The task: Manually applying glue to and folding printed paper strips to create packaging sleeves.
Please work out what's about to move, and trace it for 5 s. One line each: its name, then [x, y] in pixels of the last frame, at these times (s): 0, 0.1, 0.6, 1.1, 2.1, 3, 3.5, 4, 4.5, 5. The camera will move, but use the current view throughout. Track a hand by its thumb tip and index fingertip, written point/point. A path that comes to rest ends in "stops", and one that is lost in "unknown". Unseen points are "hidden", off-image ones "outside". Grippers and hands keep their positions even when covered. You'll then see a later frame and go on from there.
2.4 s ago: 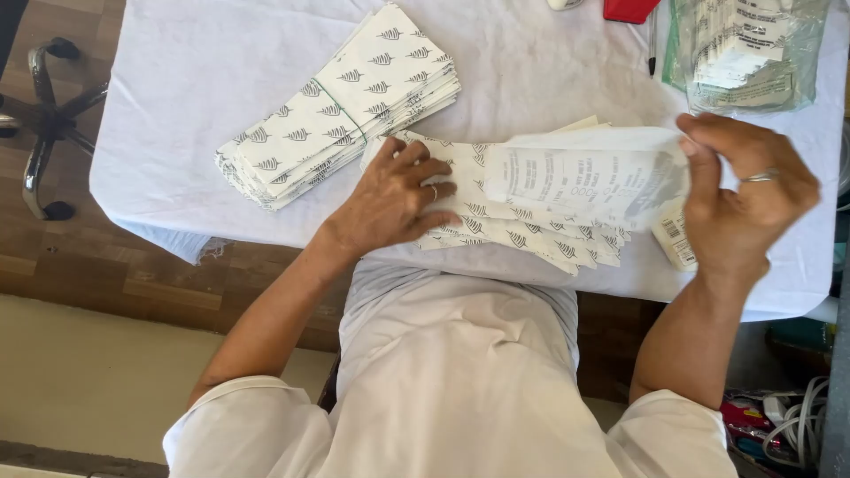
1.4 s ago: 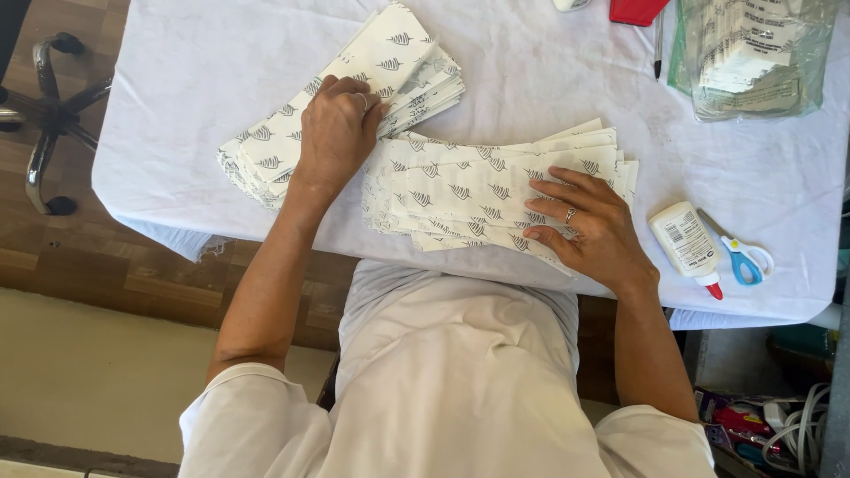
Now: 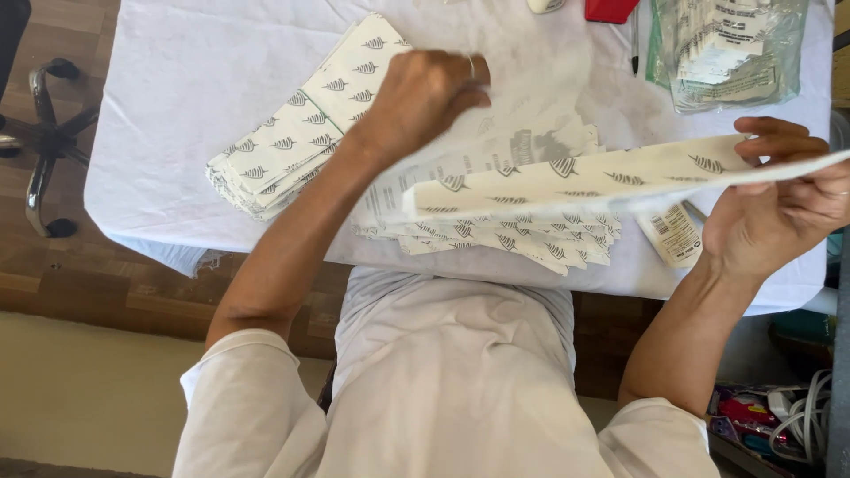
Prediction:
leaf-print paper sleeve: [598, 179] [594, 190] [581, 155] [578, 189] [509, 196] hidden hidden hidden hidden [496, 205]
leaf-print paper sleeve: [325, 109] [325, 109] [325, 109] [325, 109] [330, 109] [550, 169] [551, 171] [621, 166] [559, 170] [681, 169]
left hand: [490, 97]/[478, 88] [487, 92]/[490, 117] [486, 191]/[431, 183] [424, 150]/[424, 140] [375, 121]/[355, 97] [544, 133]/[509, 128] [497, 112]/[467, 98] [515, 272]/[540, 182] [434, 165]/[436, 159] [389, 209]/[419, 186]
right hand: [751, 170]/[768, 166] [754, 152]/[782, 151] [701, 144]/[720, 165] [745, 155]/[750, 169] [586, 182]/[588, 179] [641, 193]/[683, 126] [687, 201]/[704, 183] [778, 141]/[807, 159] [697, 134]/[722, 158] [803, 150]/[800, 182]

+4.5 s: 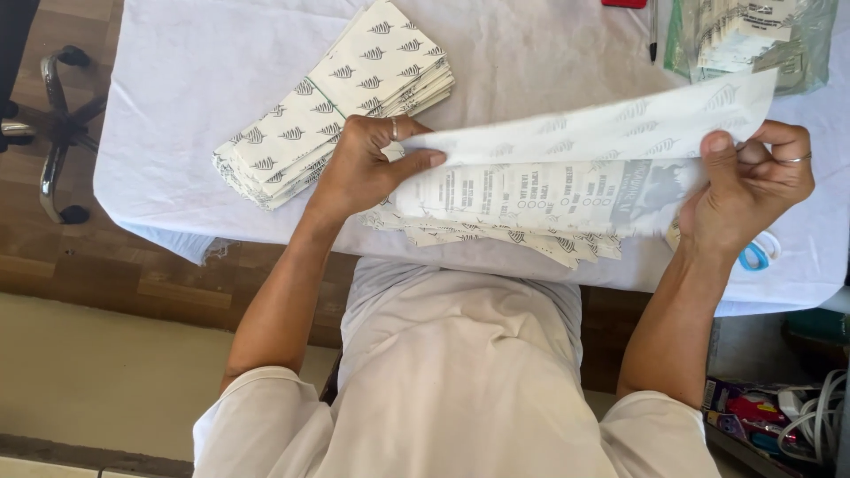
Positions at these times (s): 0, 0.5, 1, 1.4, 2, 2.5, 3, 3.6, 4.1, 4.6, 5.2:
leaf-print paper sleeve: [571, 162] [699, 162] [497, 192] [497, 177] [497, 177] [497, 177] [497, 177] [497, 177] [497, 177] hidden hidden
leaf-print paper sleeve: [332, 101] [332, 101] [332, 101] [329, 91] [571, 165] [546, 152] [618, 180] [580, 167] [706, 144] [537, 199] [497, 184]
left hand: [443, 157]/[444, 150] [396, 201]/[426, 178] [381, 119]/[357, 84] [368, 104]/[363, 97] [557, 116]/[516, 115] [524, 112]/[488, 103] [514, 172]/[495, 154] [438, 141]/[436, 104] [424, 170]/[424, 173] [384, 97]/[365, 67] [360, 87]/[353, 105]
right hand: [717, 126]/[743, 151] [829, 142]/[824, 176] [565, 194]/[568, 187] [554, 228]/[553, 192] [666, 190]/[714, 112] [635, 186]/[661, 163] [771, 138]/[800, 161] [685, 135]/[724, 162] [840, 154]/outside [637, 141]/[652, 142] [617, 198]/[575, 197]

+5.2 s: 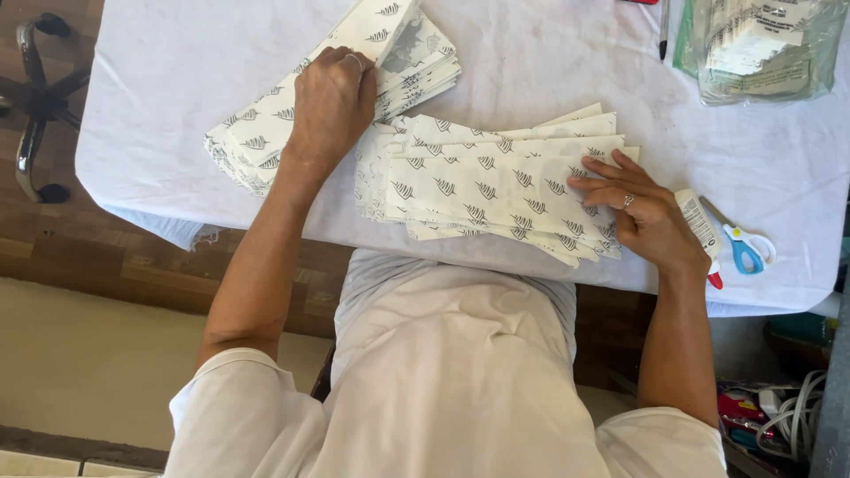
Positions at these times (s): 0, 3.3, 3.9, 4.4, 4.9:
leaf-print paper sleeve: [325, 82] [497, 36] [361, 71] [324, 86] [340, 74]
left hand: [365, 72]/[356, 91] [323, 83]/[337, 93] [317, 45]/[323, 63] [329, 178]/[269, 69] [313, 148]/[273, 85]
right hand: [623, 199]/[581, 196] outside [434, 10]/outside [469, 35]/outside [616, 124]/[624, 95]

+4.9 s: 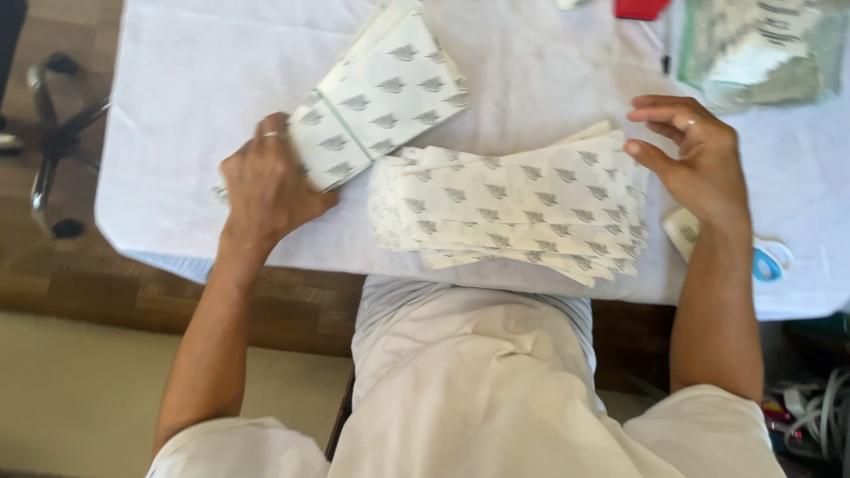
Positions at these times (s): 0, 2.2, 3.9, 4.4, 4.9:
rubber-banded bundle of leaf-print paper sleeves: [348, 122] [832, 85] hidden hidden hidden
left hand: [326, 185]/[286, 130] [631, 130]/[610, 95] [429, 160]/[419, 144] [435, 165]/[420, 146] [484, 234]/[465, 164]

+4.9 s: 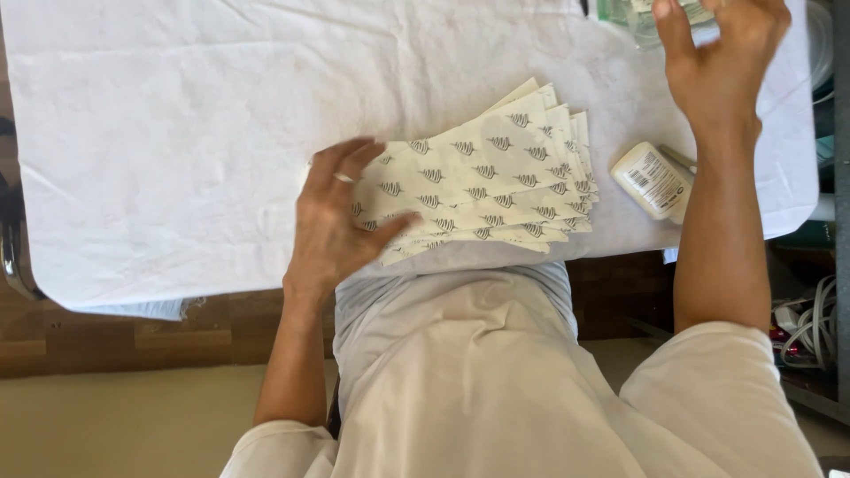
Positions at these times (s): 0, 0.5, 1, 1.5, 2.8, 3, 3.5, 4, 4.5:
loose pile of leaf-print paper sleeves: [458, 179] [449, 177] [457, 192] [463, 211] [430, 10] [435, 21] [434, 74] stops
leaf-print paper sleeve: [458, 162] [453, 169] [452, 174] [463, 193] outside [450, 2] [457, 57] [496, 167] [498, 165]
white glue bottle with red tip: [655, 183] [655, 183] [655, 183] [655, 183] [655, 183] [665, 181] [781, 165] [726, 189] [617, 197]
left hand: [421, 215]/[380, 146] [431, 240]/[427, 130] [437, 211]/[412, 153] [431, 243]/[421, 180] [427, 77]/[431, 9] [431, 50]/[430, 61] [431, 87]/[433, 57] [482, 195]/[480, 176] [479, 176]/[468, 176]
right hand: outside/[705, 32] [527, 226]/[491, 152] [486, 166]/[466, 104] [526, 180]/[576, 135] [732, 131]/[735, 120] [668, 201]/[678, 141] [762, 182]/[831, 141] [713, 189]/[754, 188] [597, 207]/[640, 190]

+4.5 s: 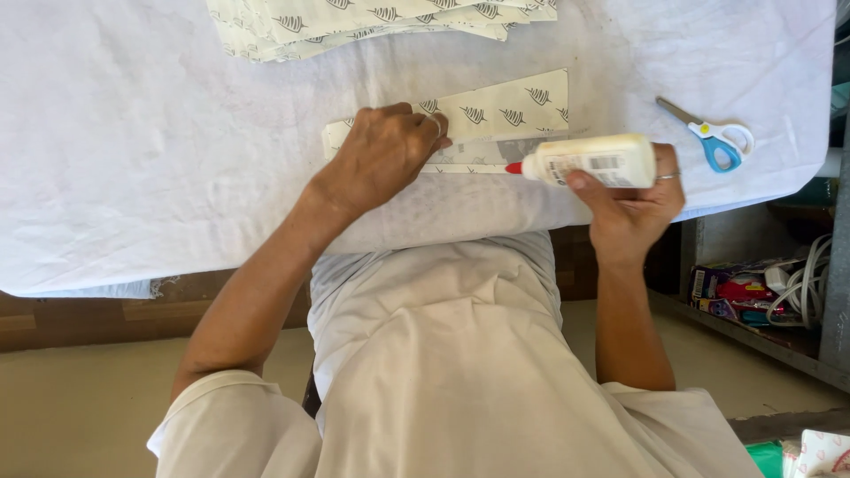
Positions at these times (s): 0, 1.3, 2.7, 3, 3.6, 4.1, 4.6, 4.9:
leaf-print paper sleeve: [454, 127] [452, 134] [447, 132] [448, 132] [440, 133] [449, 135] [445, 137] [418, 198]
white glue bottle with red tip: [591, 162] [433, 151] [627, 153] stops
left hand: [440, 140]/[428, 139] [446, 100]/[421, 111] [373, 166]/[375, 171] [371, 168]/[376, 170] [392, 181]/[396, 172] [411, 157]/[380, 105] [459, 226]/[432, 149] [399, 229]/[402, 217]
right hand: [570, 173]/[618, 153] [426, 161]/[464, 147] [525, 167]/[518, 170] [525, 167]/[518, 169] [474, 166]/[510, 76] [473, 169]/[510, 77] [489, 251]/[521, 159] [536, 156]/[562, 123]

